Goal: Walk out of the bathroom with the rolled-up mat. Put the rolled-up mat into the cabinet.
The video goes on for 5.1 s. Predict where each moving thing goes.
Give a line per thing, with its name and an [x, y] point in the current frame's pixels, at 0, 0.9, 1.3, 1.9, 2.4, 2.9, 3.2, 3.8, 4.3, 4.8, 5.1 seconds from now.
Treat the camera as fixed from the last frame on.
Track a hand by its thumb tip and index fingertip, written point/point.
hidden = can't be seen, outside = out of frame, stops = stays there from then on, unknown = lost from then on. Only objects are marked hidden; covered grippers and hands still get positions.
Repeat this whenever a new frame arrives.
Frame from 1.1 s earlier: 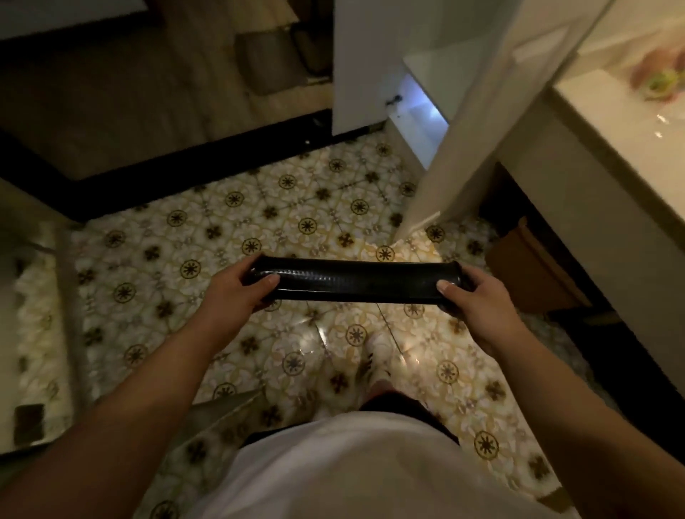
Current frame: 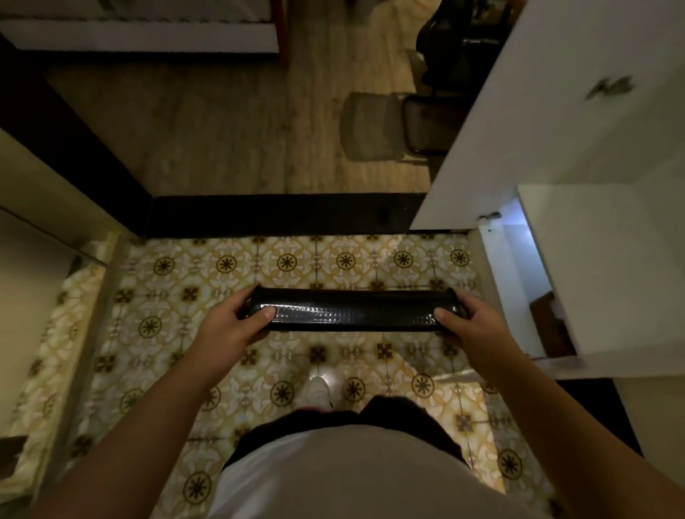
black rolled-up mat: [355, 309] [448, 167] [504, 142] [544, 153] [578, 174] [571, 208] [531, 240] [506, 263] [507, 261] [502, 261] [511, 254]
left hand: [270, 309]/[267, 282] [397, 133]/[392, 124] [468, 107]/[484, 91] [531, 111]/[546, 107] [557, 132]/[579, 122] [553, 168]/[577, 157] [525, 205]/[530, 205] [497, 239]/[504, 235] [495, 238]/[504, 230] [487, 243]/[497, 235] [489, 244]/[495, 233]
right hand: [435, 313]/[436, 296] [506, 189]/[512, 189] [547, 180]/[551, 183] [568, 195]/[581, 204] [601, 228]/[614, 224] [591, 256]/[601, 269] [543, 274]/[550, 288] [516, 284]/[525, 283] [517, 284]/[528, 289] [507, 275]/[505, 278] [506, 251]/[509, 261]

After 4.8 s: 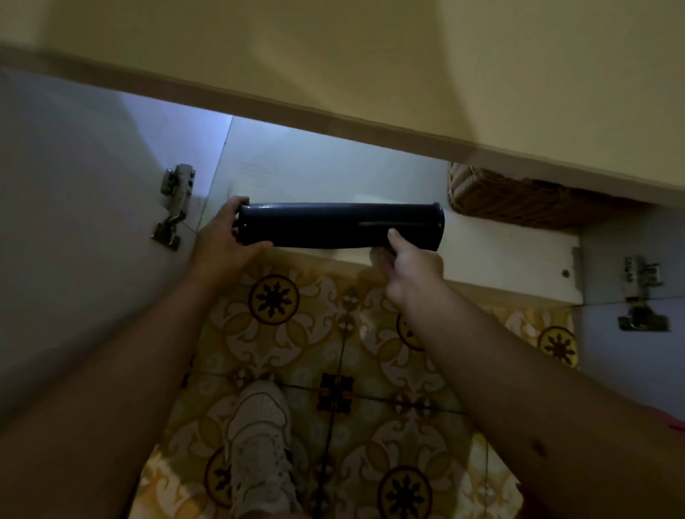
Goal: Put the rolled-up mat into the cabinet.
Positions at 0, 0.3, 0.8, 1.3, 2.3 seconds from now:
black rolled-up mat: [339, 226] [329, 194] [293, 170] [253, 154] [263, 152]
left hand: [270, 243]/[251, 201] [275, 239]/[245, 207] [266, 234]/[217, 207] [252, 227]/[204, 210] [263, 238]/[217, 204]
right hand: [384, 235]/[389, 240] [314, 202]/[336, 200] [253, 203]/[298, 178] [239, 191]/[275, 157] [281, 219]/[302, 181]

